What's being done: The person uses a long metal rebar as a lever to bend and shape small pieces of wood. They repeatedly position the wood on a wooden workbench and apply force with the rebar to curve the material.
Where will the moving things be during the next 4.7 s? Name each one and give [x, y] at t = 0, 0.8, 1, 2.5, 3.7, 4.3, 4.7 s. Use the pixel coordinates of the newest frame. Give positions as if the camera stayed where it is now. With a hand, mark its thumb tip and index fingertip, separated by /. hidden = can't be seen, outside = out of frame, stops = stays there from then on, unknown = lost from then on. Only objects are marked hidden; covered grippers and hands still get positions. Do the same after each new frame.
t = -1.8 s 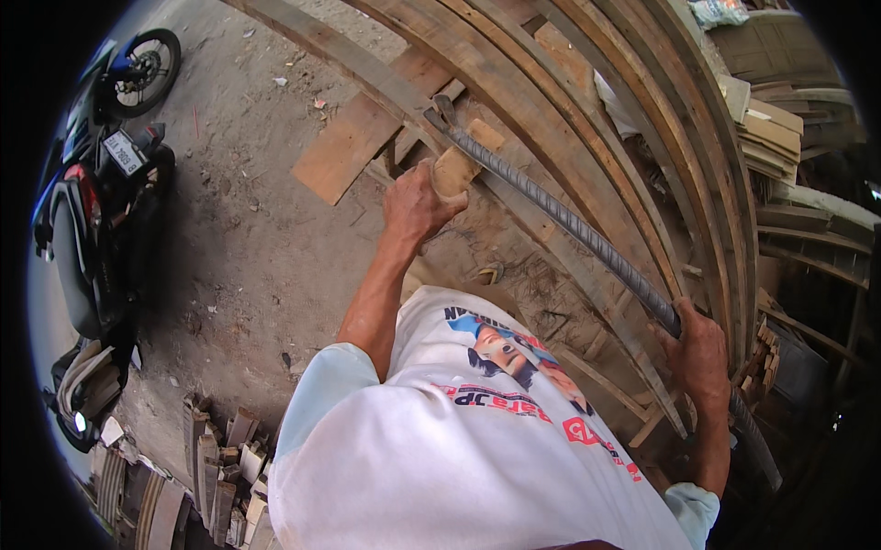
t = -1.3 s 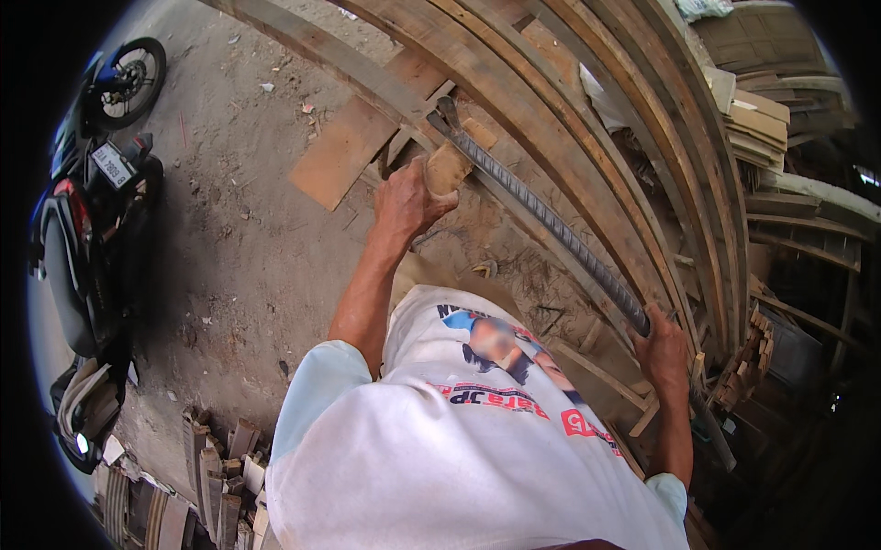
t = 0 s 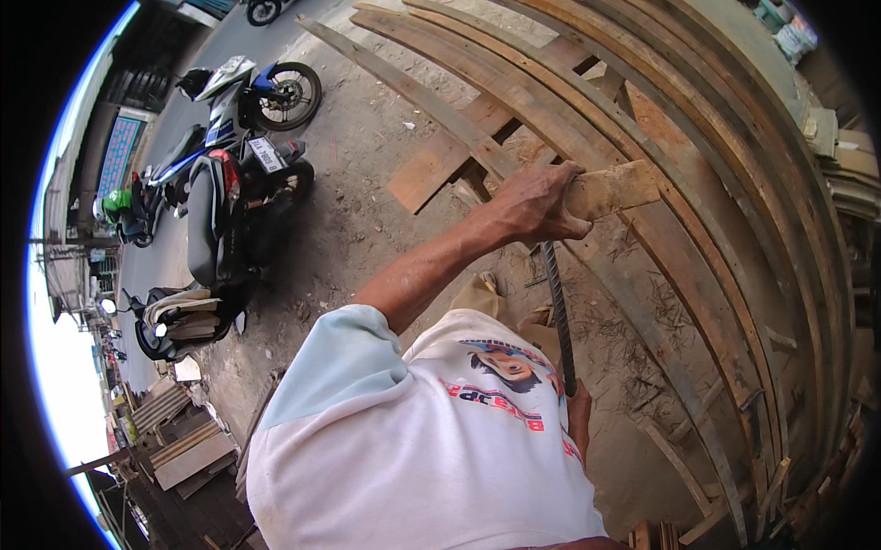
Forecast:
long ribbed rebar crowbar: [559, 309] [443, 193] [453, 162] [429, 61] [436, 58] [453, 150] [449, 191]
small wooden block: [599, 194] [441, 201] [454, 180] [373, 107] [376, 70] [368, 67] [407, 52]
left hand: [581, 226]/[577, 175] [423, 216]/[457, 210] [433, 199]/[461, 185] [356, 119]/[367, 106] [372, 80]/[364, 82] [366, 80]/[365, 51] [389, 60]/[409, 46]
right hand: [562, 383]/[567, 385] [459, 303]/[480, 297] [463, 268]/[487, 286] [429, 58]/[451, 43] [430, 38]/[437, 15] [455, 197]/[467, 189] [439, 265]/[450, 267]

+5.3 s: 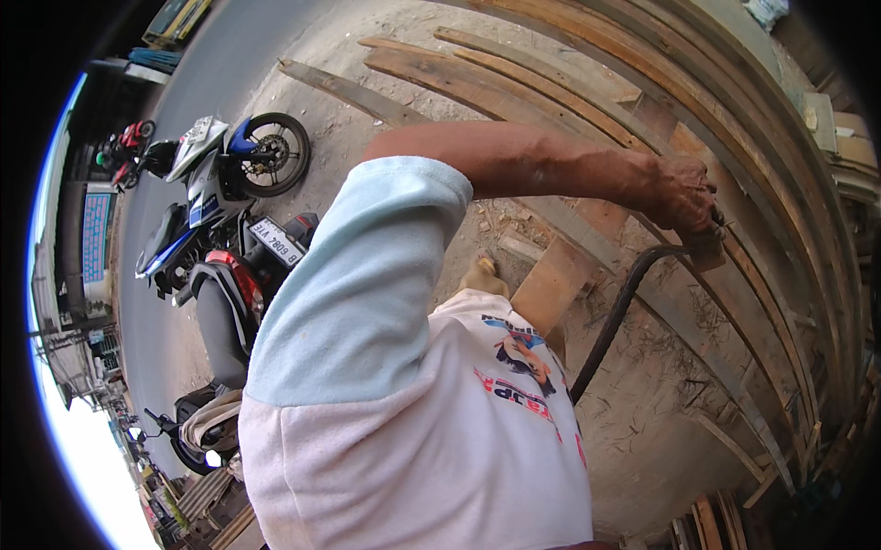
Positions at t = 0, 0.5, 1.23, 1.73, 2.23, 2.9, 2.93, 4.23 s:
long ribbed rebar crowbar: [606, 337] [577, 321] [498, 205] [405, 171] [413, 116] [326, 35] [321, 32] outside
small wooden block: [702, 239] [713, 286] [465, 259] [396, 183] [305, 100] [298, 73] stops
left hand: [678, 218]/[706, 230] [689, 293]/[709, 263] [431, 279]/[469, 251] [373, 199]/[401, 181] [308, 107]/[303, 118] [302, 80]/[292, 81] stops
right hand: [555, 402]/[560, 404] [554, 379]/[558, 382] [494, 324]/[511, 326] [444, 245]/[464, 234] [438, 175]/[452, 153] [314, 23]/[326, 8] [308, 15]/[319, 1] outside

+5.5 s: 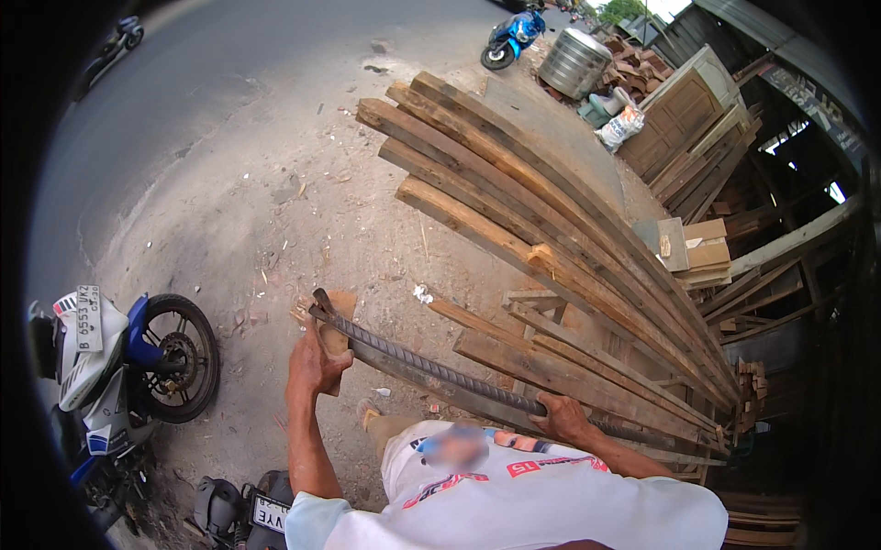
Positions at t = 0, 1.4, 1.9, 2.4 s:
long ribbed rebar crowbar: [461, 381] [486, 481] [483, 452] [493, 444]
small wooden block: [335, 337] [436, 292] [658, 412] [541, 429]
left hand: [347, 356]/[311, 321] [423, 325]/[440, 285] [647, 429]/[640, 410] [537, 454]/[529, 417]
right hand: [532, 419]/[542, 404] [511, 500]/[507, 496] [515, 511]/[519, 511] [528, 490]/[537, 489]

